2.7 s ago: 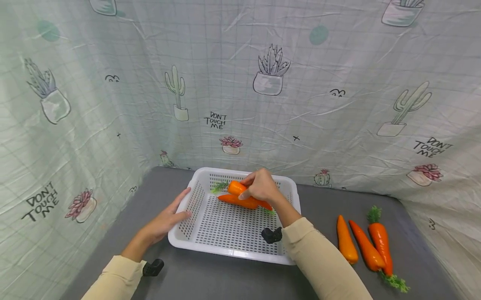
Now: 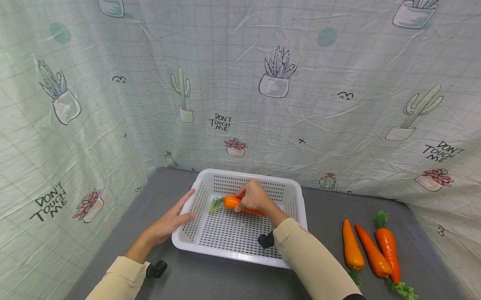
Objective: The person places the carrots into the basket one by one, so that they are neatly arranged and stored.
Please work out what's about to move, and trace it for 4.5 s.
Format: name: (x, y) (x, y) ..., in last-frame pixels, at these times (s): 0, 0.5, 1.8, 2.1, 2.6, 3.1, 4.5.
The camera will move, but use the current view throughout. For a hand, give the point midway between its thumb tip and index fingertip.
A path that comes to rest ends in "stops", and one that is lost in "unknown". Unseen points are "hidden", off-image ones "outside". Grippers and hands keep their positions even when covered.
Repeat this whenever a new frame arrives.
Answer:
right hand: (233, 205) (233, 207) (238, 202) (244, 196) (263, 192) (283, 195) (326, 210)

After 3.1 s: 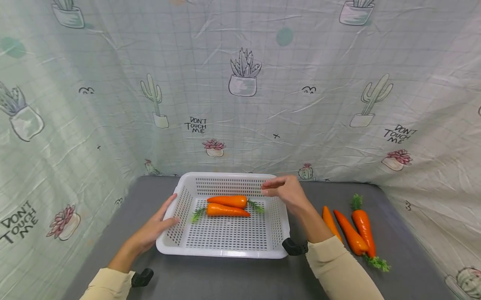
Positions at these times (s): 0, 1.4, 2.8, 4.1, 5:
light orange toy carrot: (331, 225) (331, 225) (329, 228) (318, 218) (309, 210)
right hand: (261, 189) (302, 200) (327, 229) (318, 222) (310, 214)

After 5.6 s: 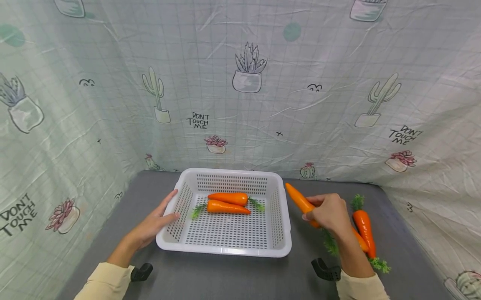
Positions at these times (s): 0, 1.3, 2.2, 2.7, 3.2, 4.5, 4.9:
light orange toy carrot: (303, 204) (283, 201) (268, 201) (260, 200) (250, 202) (233, 204) (231, 204)
right hand: (304, 209) (286, 207) (271, 204) (264, 205) (254, 207) (238, 208) (235, 209)

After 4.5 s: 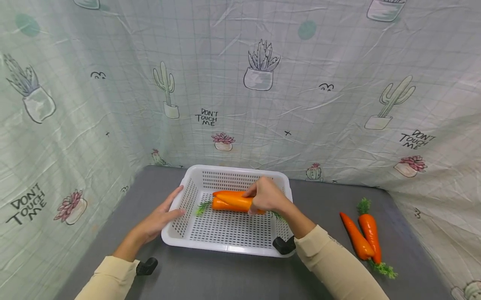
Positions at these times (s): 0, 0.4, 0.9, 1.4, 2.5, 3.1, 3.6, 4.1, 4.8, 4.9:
light orange toy carrot: (240, 203) (238, 203) (236, 204) (234, 205) (233, 209) (233, 209) (233, 212) (235, 217) stops
right hand: (245, 207) (241, 208) (238, 208) (237, 209) (236, 212) (235, 212) (235, 212) (239, 202) (277, 192) (283, 192)

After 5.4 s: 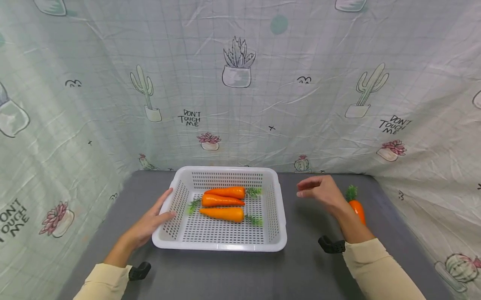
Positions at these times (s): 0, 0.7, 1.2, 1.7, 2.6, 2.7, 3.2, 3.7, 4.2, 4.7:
orange toy carrot: (345, 224) (345, 224) (345, 224) (339, 222) (329, 216) (327, 216) (318, 210) (309, 206) (301, 205) (291, 203)
right hand: (297, 190) (328, 207) (348, 222) (340, 228) (333, 224) (333, 223) (324, 218) (316, 214) (309, 212) (298, 211)

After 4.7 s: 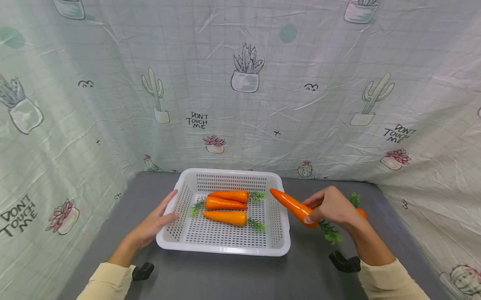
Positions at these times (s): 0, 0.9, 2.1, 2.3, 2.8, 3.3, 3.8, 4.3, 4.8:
orange toy carrot: (295, 208) (272, 208) (246, 213) (241, 214) (233, 216) (228, 219) stops
right hand: (302, 215) (280, 214) (255, 217) (251, 218) (244, 219) (238, 220) (235, 221) stops

